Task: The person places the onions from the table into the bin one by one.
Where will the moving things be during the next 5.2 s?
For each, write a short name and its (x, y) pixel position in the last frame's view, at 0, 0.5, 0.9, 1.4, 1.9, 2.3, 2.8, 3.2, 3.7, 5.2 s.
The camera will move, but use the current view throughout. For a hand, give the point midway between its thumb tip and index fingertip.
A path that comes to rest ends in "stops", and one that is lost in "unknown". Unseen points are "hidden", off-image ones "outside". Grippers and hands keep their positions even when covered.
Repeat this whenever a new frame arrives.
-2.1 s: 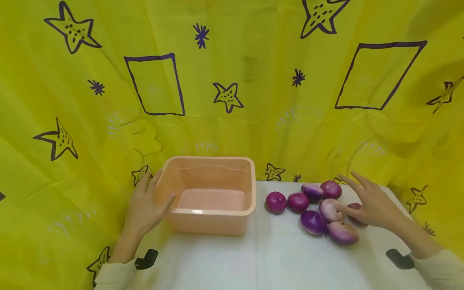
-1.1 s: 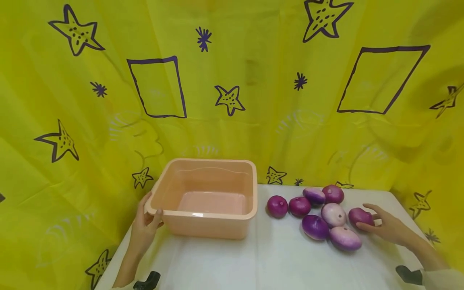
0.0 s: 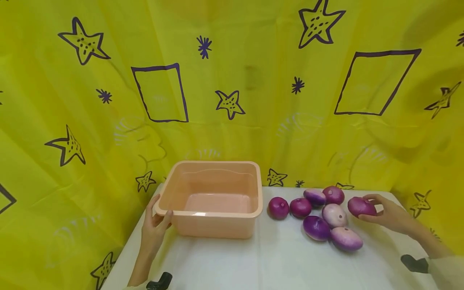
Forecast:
magenta onion: (361, 208) (351, 173) (345, 169) (314, 162) (263, 160) (230, 162) (212, 167) (214, 182) (215, 196) (215, 196)
right hand: (365, 209) (358, 175) (350, 170) (318, 163) (267, 161) (234, 163) (214, 169) (213, 166) (217, 165) (340, 215)

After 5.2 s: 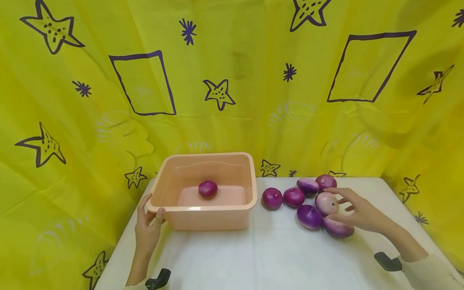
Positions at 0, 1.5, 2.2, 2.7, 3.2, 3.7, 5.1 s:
purple and white onion: (339, 227) (338, 217) (324, 164) (308, 148) (282, 144) (233, 148) (195, 174)
right hand: (333, 204) (338, 217) (324, 166) (309, 149) (280, 145) (232, 151) (191, 178)

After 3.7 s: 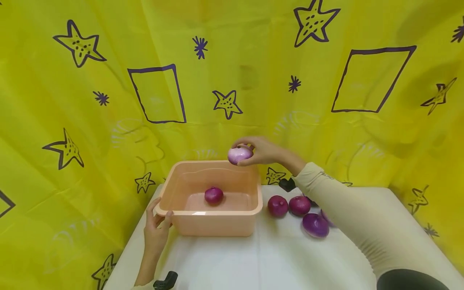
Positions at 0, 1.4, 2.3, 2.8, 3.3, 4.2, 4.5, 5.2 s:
purple and white onion: (240, 155) (203, 179) (210, 208) stops
right hand: (239, 157) (198, 182) (213, 175) (251, 169) (293, 178) (333, 206) (336, 214) (337, 213)

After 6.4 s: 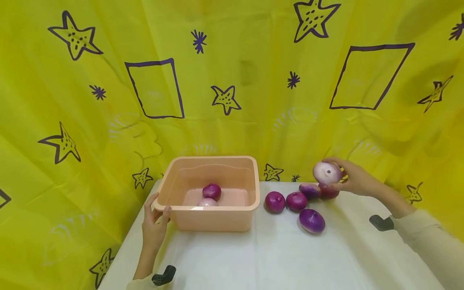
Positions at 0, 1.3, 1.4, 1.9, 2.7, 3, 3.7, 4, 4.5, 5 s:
purple and white onion: (327, 173) (282, 149) (271, 149) (232, 153) (204, 166) (202, 174) (191, 198) stops
right hand: (331, 175) (286, 152) (276, 151) (235, 155) (208, 168) (206, 175) (205, 176) (207, 174) (229, 164) (265, 167)

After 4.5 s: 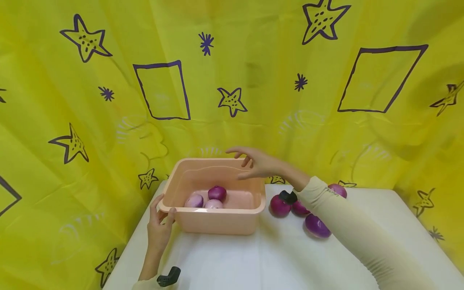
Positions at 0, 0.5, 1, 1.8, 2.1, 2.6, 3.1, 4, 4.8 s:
purple and white onion: (317, 226) (317, 226) (317, 226) (317, 223) (317, 222) (318, 222) (319, 224) (315, 160) (296, 150)
right hand: (234, 166) (271, 170) (301, 191) (319, 222) (318, 222) (318, 221) (320, 223) (316, 162) (297, 151)

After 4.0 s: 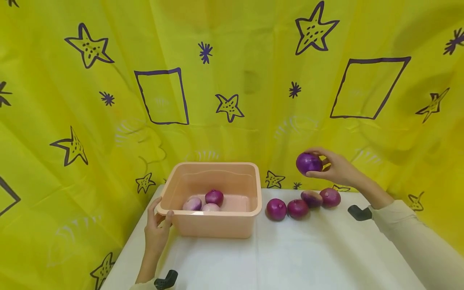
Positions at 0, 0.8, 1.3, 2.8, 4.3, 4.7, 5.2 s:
purple and white onion: (309, 164) (291, 154) (248, 155) (237, 206) stops
right hand: (310, 165) (292, 155) (248, 156) (208, 174) (269, 164) (288, 168) (320, 181)

